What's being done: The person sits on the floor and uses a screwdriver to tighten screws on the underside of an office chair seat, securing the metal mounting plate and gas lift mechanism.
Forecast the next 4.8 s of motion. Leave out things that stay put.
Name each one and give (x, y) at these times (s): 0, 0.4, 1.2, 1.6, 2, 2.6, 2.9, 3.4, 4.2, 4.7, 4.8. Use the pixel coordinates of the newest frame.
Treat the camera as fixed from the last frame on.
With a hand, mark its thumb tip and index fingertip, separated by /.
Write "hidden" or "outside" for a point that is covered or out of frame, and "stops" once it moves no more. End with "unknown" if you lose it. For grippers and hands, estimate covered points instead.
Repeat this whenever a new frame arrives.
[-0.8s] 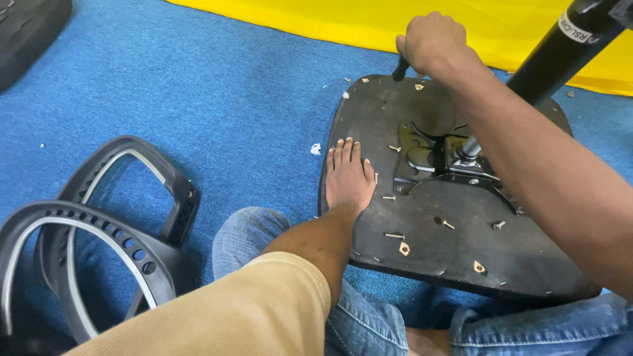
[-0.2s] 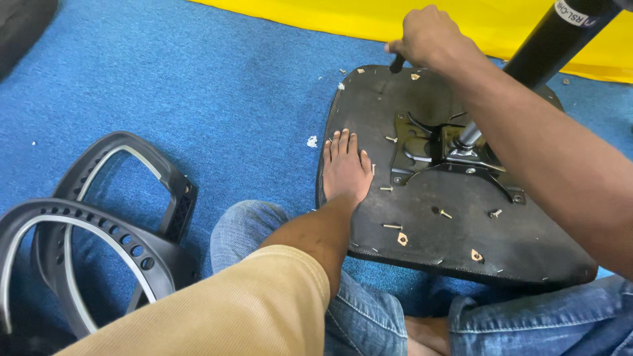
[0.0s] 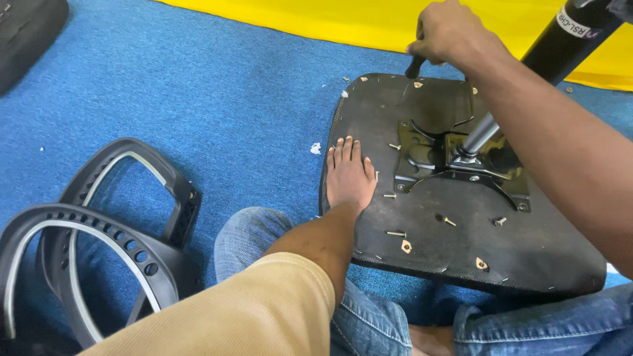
black-handled screwdriver: (414, 67) (448, 49) (453, 44) (445, 45) (445, 47) (444, 50) (444, 48) (440, 46) (445, 48) (432, 57) (431, 59)
right hand: (412, 51)/(428, 51) (453, 30)/(465, 28) (465, 28)/(465, 21) (453, 28)/(452, 23) (456, 36)/(451, 29) (456, 35)/(450, 30) (452, 28)/(452, 26) (451, 22)/(454, 29) (440, 37)/(446, 43) (435, 60)/(447, 54) (434, 60)/(447, 55)

